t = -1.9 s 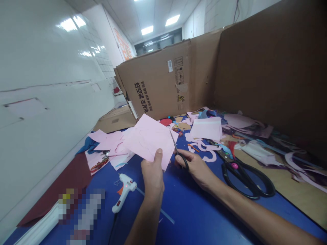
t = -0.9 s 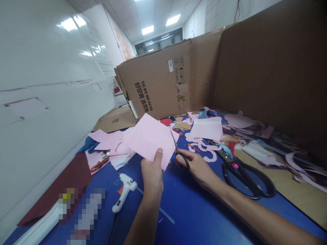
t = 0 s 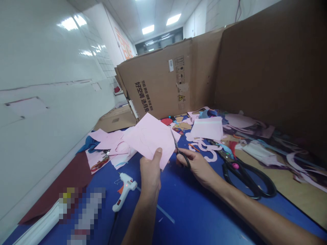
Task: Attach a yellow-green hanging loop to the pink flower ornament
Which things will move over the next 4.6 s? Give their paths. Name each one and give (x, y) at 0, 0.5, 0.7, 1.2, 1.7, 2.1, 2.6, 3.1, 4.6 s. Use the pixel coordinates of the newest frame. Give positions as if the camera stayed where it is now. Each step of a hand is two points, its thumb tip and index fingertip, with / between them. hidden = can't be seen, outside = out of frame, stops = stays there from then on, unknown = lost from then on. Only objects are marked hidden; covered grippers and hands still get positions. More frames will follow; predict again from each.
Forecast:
left hand: (162, 147)/(161, 148) (161, 147)/(159, 148) (161, 147)/(159, 148) (161, 148)/(159, 148) (160, 147)/(159, 151) (161, 148)/(160, 150) (160, 148)/(159, 150) (161, 149)/(160, 150) (157, 151)/(157, 154)

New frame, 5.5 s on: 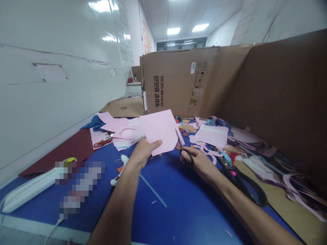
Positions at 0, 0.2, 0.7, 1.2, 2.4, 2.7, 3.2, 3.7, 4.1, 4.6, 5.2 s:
right hand: (180, 152)/(176, 151) (180, 152)/(176, 151) (180, 153)/(177, 152) (180, 153)/(176, 152) (181, 154)/(182, 162) (181, 154)/(185, 164) (181, 155)/(180, 161) (182, 152)/(177, 150) (183, 152)/(176, 149) (183, 152)/(177, 152) (183, 152)/(177, 153)

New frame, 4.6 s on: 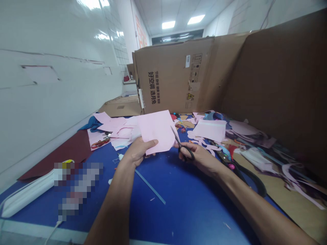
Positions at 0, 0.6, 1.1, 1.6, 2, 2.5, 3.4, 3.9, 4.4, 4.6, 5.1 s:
left hand: (160, 142)/(158, 141) (159, 142)/(158, 140) (159, 142)/(158, 140) (160, 143)/(159, 141) (159, 141)/(159, 140) (156, 137)/(156, 135) stops
right hand: (179, 149)/(174, 149) (179, 149)/(174, 149) (179, 150)/(175, 149) (178, 151)/(174, 149) (179, 150)/(175, 150) (178, 151)/(174, 149) (177, 152)/(175, 151) (177, 154)/(174, 151) stops

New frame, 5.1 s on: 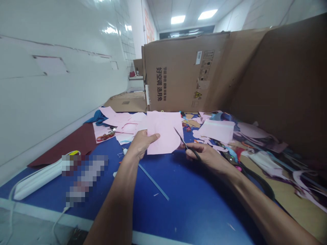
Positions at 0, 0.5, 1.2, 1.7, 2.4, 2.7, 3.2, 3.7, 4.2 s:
pink paper sheet: (164, 133) (163, 132) (163, 134) (165, 135) (165, 135) (165, 135) (166, 135) (169, 133) (171, 132)
small black-handled scissors: (186, 146) (186, 147) (187, 149) (187, 149) (187, 148) (187, 148) (188, 148) (189, 143) (190, 140)
left hand: (161, 135)/(161, 133) (161, 136)/(160, 133) (160, 137)/(160, 135) (162, 138)/(161, 136) (162, 138)/(161, 136) (162, 138)/(162, 136) (163, 137)/(163, 135) (168, 135)/(167, 132) (172, 134)/(170, 132)
right hand: (184, 153)/(179, 149) (184, 154)/(181, 153) (185, 155)/(181, 153) (185, 155)/(181, 152) (186, 154)/(182, 155) (186, 154)/(182, 155) (186, 152)/(182, 151) (187, 148)/(184, 150) (189, 144)/(194, 154)

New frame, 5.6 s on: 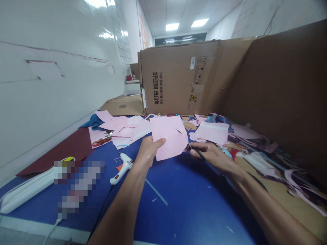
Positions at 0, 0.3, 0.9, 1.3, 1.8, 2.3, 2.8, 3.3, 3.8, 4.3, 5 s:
right hand: (188, 152)/(183, 150) (188, 149)/(184, 152) (190, 145)/(191, 155) (189, 145)/(191, 155) (188, 145)/(189, 154) (187, 145)/(189, 154) (188, 145)/(190, 155) (187, 146)/(190, 154) (188, 146)/(191, 154) (187, 146)/(189, 153) (188, 146)/(186, 152)

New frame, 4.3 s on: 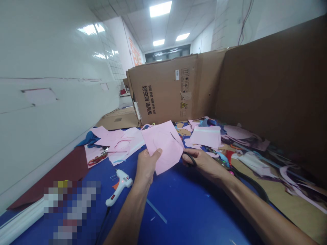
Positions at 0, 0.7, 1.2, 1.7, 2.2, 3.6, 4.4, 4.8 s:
pink paper sheet: (163, 146) (164, 147) (163, 149) (164, 151) (165, 152) (163, 154) (162, 155) (166, 156)
right hand: (180, 157)/(183, 163) (181, 157)/(181, 162) (180, 159)/(175, 158) (179, 160)/(174, 160) (179, 159)/(174, 157) (179, 161)/(175, 161) (179, 163)/(182, 168) (179, 159)/(183, 163)

